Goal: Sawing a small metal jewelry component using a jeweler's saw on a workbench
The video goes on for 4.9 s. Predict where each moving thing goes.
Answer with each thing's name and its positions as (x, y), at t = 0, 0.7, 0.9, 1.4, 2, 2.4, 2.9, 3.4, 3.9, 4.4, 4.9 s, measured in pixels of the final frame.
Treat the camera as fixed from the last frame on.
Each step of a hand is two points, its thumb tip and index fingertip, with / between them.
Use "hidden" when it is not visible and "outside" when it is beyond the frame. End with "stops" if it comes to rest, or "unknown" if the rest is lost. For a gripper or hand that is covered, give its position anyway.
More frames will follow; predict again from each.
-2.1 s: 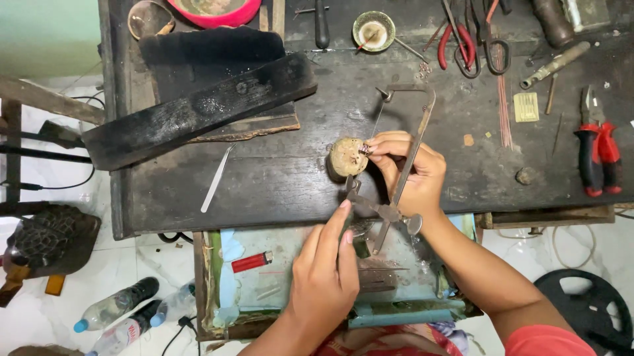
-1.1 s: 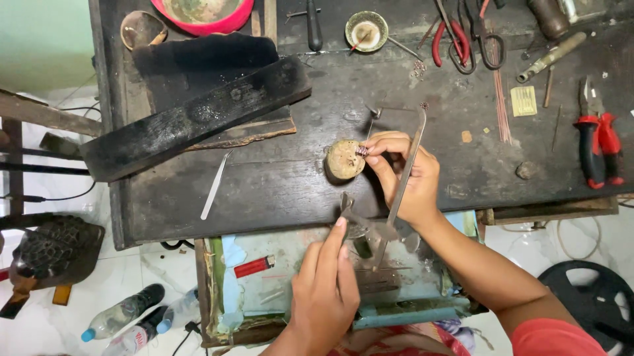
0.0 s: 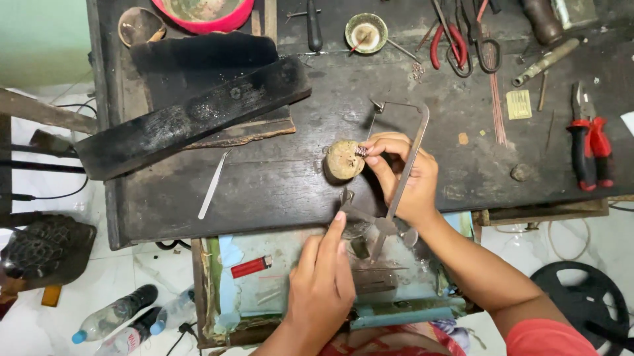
jeweler's saw with green handle: (398, 195) (391, 215) (402, 187) (401, 191) (393, 209) (398, 198) (390, 217) (387, 219) (376, 210) (304, 192) (300, 184)
left hand: (341, 246)/(340, 217) (336, 266)/(335, 236) (344, 239)/(343, 210) (345, 244)/(343, 215) (337, 262)/(339, 233) (339, 250)/(340, 221) (333, 269)/(334, 237) (332, 269)/(333, 238) (331, 262)/(331, 233) (315, 261)/(320, 234) (317, 256)/(325, 229)

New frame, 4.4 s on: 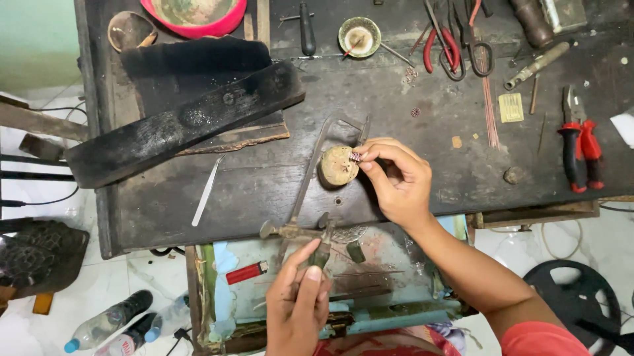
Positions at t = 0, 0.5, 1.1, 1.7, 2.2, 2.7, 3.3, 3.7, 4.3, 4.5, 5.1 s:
jeweler's saw with green handle: (300, 197) (296, 188) (283, 192) (281, 193) (280, 192) (281, 191) (389, 219) (389, 205) stops
small copper jewelry piece: (355, 156) (356, 157) (390, 158) (429, 201) (431, 203) (420, 192) (359, 158) stops
left hand: (312, 267)/(317, 239) (314, 262)/(321, 234) (308, 255)/(309, 231) (309, 252)/(309, 230) (309, 251)/(308, 229) (309, 251)/(309, 230) (334, 267)/(330, 246) (337, 254)/(335, 226) stops
right hand: (363, 157)/(365, 161) (364, 157)/(365, 161) (396, 166)/(412, 163) (427, 210)/(464, 204) (424, 214)/(470, 210) (417, 200)/(450, 196) (368, 159)/(362, 155) (368, 153)/(368, 154) stops

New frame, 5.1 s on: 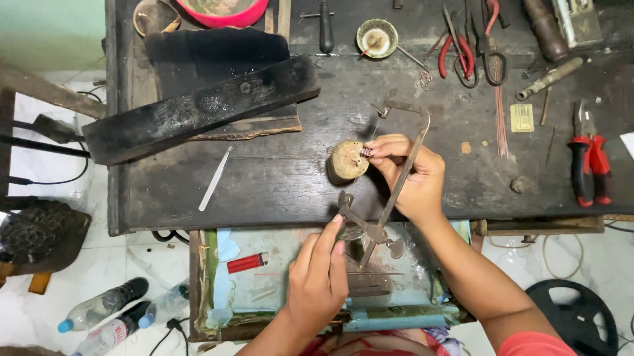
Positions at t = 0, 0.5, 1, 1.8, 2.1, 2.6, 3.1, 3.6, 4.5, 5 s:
jeweler's saw with green handle: (389, 206) (389, 204) (396, 197) (400, 190) (398, 187) (393, 189) (387, 203) (391, 210) (402, 195) (402, 196)
left hand: (340, 247)/(336, 220) (339, 247)/(337, 220) (342, 242)/(340, 215) (346, 236)/(345, 210) (347, 237)/(345, 208) (345, 240)/(343, 211) (338, 255)/(336, 226) (336, 258)/(336, 231) (343, 238)/(343, 213) (339, 235)/(343, 210)

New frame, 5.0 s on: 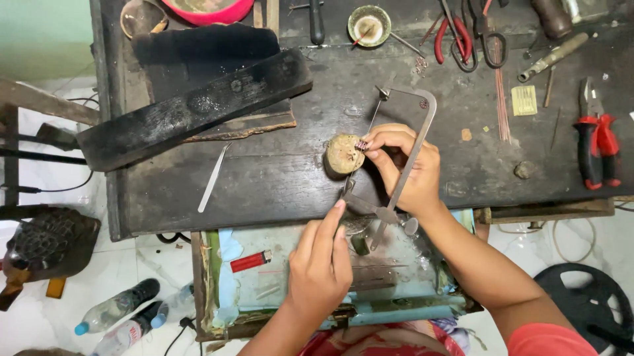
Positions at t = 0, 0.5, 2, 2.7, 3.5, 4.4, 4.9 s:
jeweler's saw with green handle: (399, 188) (397, 190) (390, 211) (392, 197) (341, 184) (300, 173) (298, 184)
left hand: (337, 230)/(339, 206) (338, 234)/(339, 207) (331, 256)/(332, 230) (332, 242)/(333, 215) (327, 242)/(327, 216) (319, 242)/(327, 216) (315, 251)/(324, 226)

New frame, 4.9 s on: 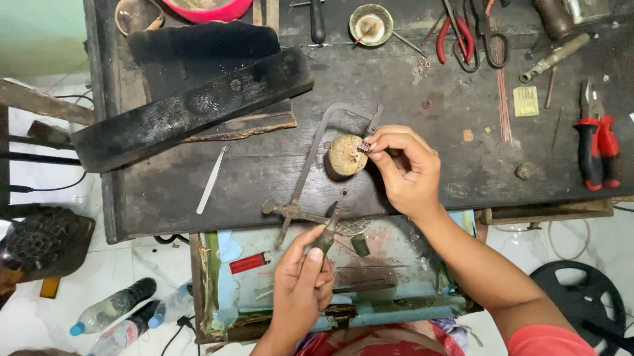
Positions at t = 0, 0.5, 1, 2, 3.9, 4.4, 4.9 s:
jeweler's saw with green handle: (301, 184) (300, 188) (254, 175) stops
small copper jewelry piece: (365, 147) (365, 146) (381, 139) (408, 173) (404, 186) (405, 189) (409, 190)
left hand: (317, 252)/(326, 227) (320, 253)/(326, 226) (272, 242)/(279, 217) (312, 241)/(364, 278) unknown
right hand: (373, 147)/(374, 151) (373, 146)/(375, 151) (389, 142)/(395, 144) (412, 179)/(431, 180) (409, 192)/(431, 187) (399, 196)/(452, 182) (403, 197)/(455, 182)

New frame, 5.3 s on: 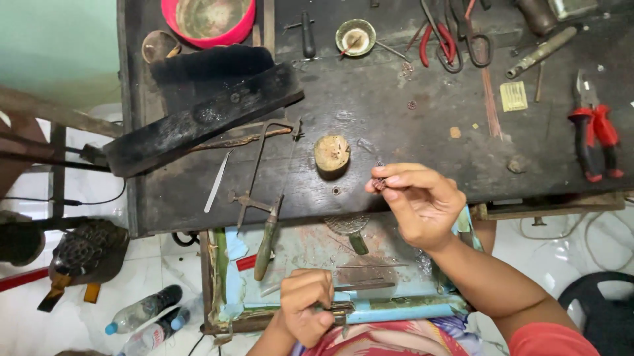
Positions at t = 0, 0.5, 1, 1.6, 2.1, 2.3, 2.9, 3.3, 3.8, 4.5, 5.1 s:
jeweler's saw with green handle: (253, 176) (253, 176) (251, 177) (340, 193) (367, 182) (368, 184) (368, 184) (368, 184) (368, 185) (367, 185) (375, 174)
small copper jewelry piece: (379, 184) (373, 191) (368, 164) (345, 146) stops
left hand: (328, 316)/(325, 312) (332, 314)/(328, 297) (270, 243)/(268, 229) (310, 255)/(308, 227) (328, 228)/(327, 202) (329, 227)/(326, 201) (327, 227)/(326, 201) (326, 226)/(325, 201) (326, 227)/(325, 201) (324, 228)/(323, 202) (326, 222)/(327, 196)
right hand: (387, 188)/(391, 184) (384, 194)/(383, 190) (378, 164)/(376, 159) (353, 144)/(355, 147) stops

